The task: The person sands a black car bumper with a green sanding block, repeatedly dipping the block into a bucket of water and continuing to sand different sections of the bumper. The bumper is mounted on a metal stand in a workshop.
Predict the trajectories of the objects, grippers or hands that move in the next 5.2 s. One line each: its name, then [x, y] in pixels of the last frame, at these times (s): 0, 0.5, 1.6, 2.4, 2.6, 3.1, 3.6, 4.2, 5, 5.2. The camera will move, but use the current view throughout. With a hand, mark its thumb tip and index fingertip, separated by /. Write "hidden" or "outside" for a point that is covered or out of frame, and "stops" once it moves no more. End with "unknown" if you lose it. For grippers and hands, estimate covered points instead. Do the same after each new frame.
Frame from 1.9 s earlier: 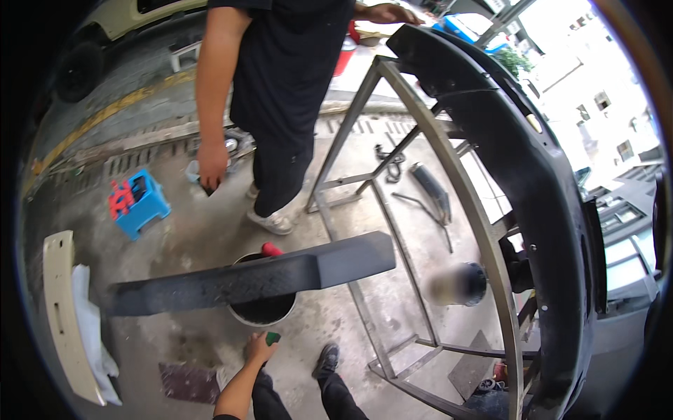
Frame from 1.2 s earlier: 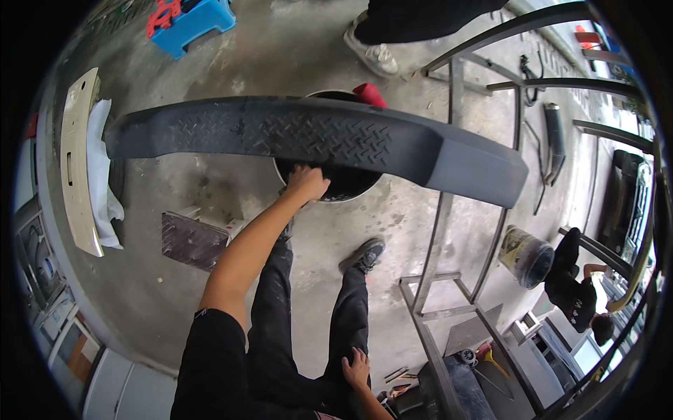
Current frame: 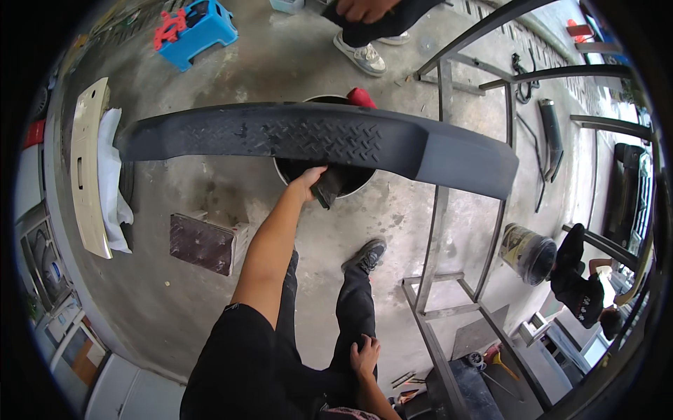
green sanding block with black sandpaper: [327, 187] [367, 283] [376, 383] [358, 335] [363, 344] outside outside outside outside outside
left hand: [327, 164]/[335, 175] [378, 258]/[383, 256] [394, 389]/[391, 364] [382, 349]/[365, 312] [368, 359]/[339, 329] outside outside outside outside outside
right hand: [354, 343]/[364, 334] [384, 292]/[394, 271] [380, 389]/[383, 380] outside outside outside outside stops

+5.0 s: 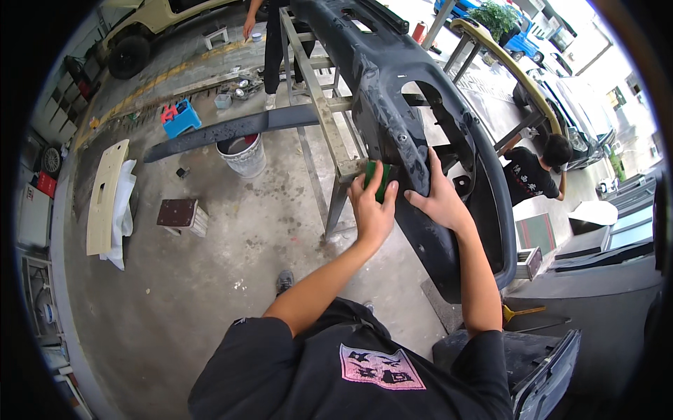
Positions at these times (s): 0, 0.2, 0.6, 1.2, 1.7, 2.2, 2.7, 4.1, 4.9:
green sanding block with black sandpaper: [379, 180] [373, 154] [382, 170] [388, 177] [385, 159] [386, 155] [388, 174] [389, 195] [391, 176]
left hand: [393, 176]/[377, 154] [393, 165]/[375, 144] [395, 168]/[378, 147] [398, 170]/[383, 150] [406, 176]/[391, 148] [404, 177]/[393, 148] [400, 182]/[390, 154] [397, 192]/[388, 163] [405, 189]/[394, 160]
right hand: [409, 192]/[432, 145] [409, 191]/[431, 147] [414, 170]/[433, 144] [416, 169]/[434, 144] [426, 166]/[435, 146] stops

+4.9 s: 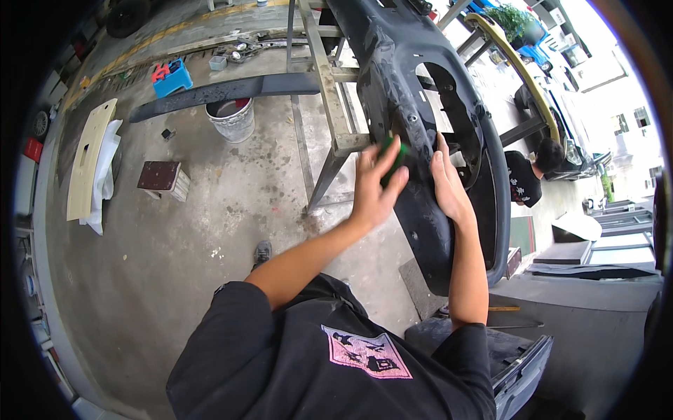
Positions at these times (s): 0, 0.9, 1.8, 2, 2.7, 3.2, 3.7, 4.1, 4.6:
green sanding block with black sandpaper: [392, 159] [385, 144] [378, 136] [385, 154] [382, 149] [387, 150] [395, 183] [387, 138] [391, 149]
left hand: [405, 175]/[397, 142] [397, 164]/[394, 133] [389, 157]/[386, 125] [395, 169]/[390, 139] [398, 165]/[390, 135] [400, 164]/[394, 132] [405, 183]/[397, 151] [403, 164]/[394, 132] [406, 163]/[398, 130]
right hand: [432, 150]/[439, 133] [437, 148]/[441, 131] [418, 153]/[432, 137] [424, 155]/[438, 137] [431, 152]/[440, 134] [431, 154]/[441, 135] [429, 153]/[440, 135] [433, 151]/[441, 134] [437, 153]/[441, 135]

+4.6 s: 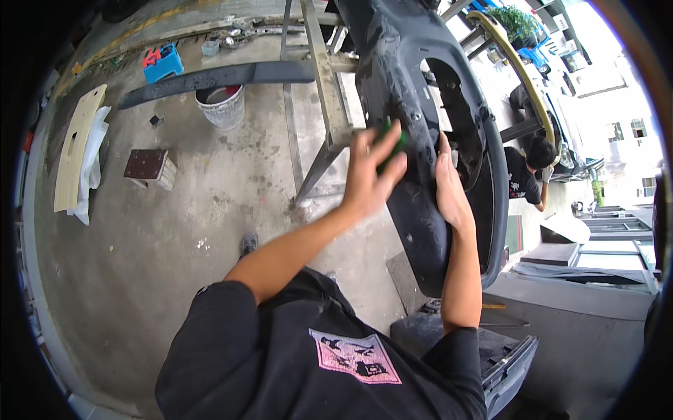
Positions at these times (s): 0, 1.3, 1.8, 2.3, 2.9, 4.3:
green sanding block with black sandpaper: [388, 146] [393, 172] [395, 173] [394, 160] [391, 177] [375, 159]
left hand: [404, 162]/[397, 126] [408, 170]/[398, 135] [409, 178]/[403, 140] [408, 178]/[407, 140] [404, 184]/[404, 148] [388, 172]/[376, 141]

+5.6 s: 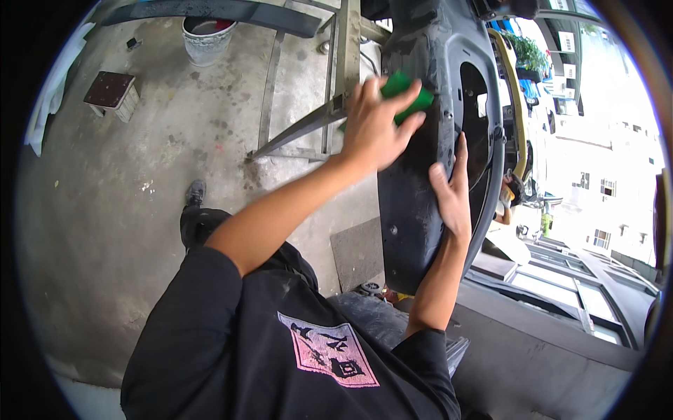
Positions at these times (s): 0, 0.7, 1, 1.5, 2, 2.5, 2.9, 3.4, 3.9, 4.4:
green sanding block with black sandpaper: [406, 98] [416, 98] [417, 95] [418, 108] [429, 118] [427, 114] [417, 158] [417, 166] [415, 161] [411, 161]
left hand: [419, 121]/[420, 90] [430, 129]/[422, 98] [434, 119]/[425, 88] [438, 126]/[429, 92] [442, 150]/[442, 111] [440, 146]/[442, 105] [438, 162]/[438, 123] [436, 169]/[439, 129] [436, 163]/[436, 123] [434, 163]/[437, 123]
right hand: [430, 162]/[458, 134] [422, 173]/[458, 136] [422, 168]/[458, 132] [447, 157]/[459, 134] [454, 159]/[460, 136] stops

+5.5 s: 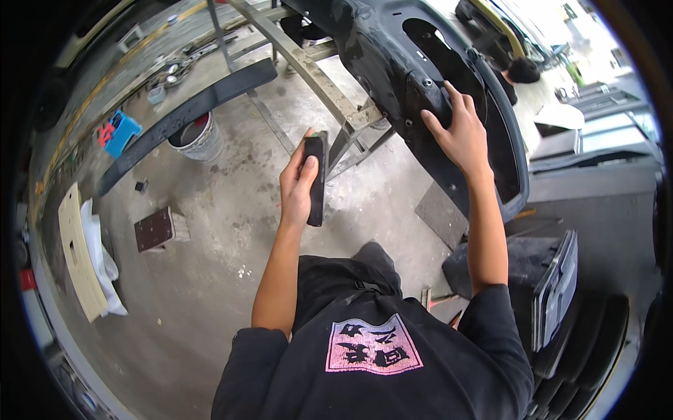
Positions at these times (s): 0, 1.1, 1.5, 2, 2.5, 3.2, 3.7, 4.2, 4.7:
green sanding block with black sandpaper: [316, 176] [324, 95] [300, 111] [292, 156] [283, 170] [349, 91] [384, 82] [374, 105] [301, 106]
left hand: [313, 152]/[309, 129] [324, 99]/[344, 81] [297, 115]/[324, 98] [296, 165]/[313, 137] [286, 182]/[297, 151] [328, 110]/[367, 101] [381, 96]/[403, 103] [358, 127]/[393, 122] [295, 124]/[314, 91]
right hand: [426, 112]/[449, 85] [411, 100]/[446, 98] [417, 119]/[449, 98] [410, 110]/[445, 96] [416, 115]/[444, 90] [433, 135]/[467, 113] [434, 132]/[464, 126] [432, 135]/[462, 128] [324, 153]/[351, 144]

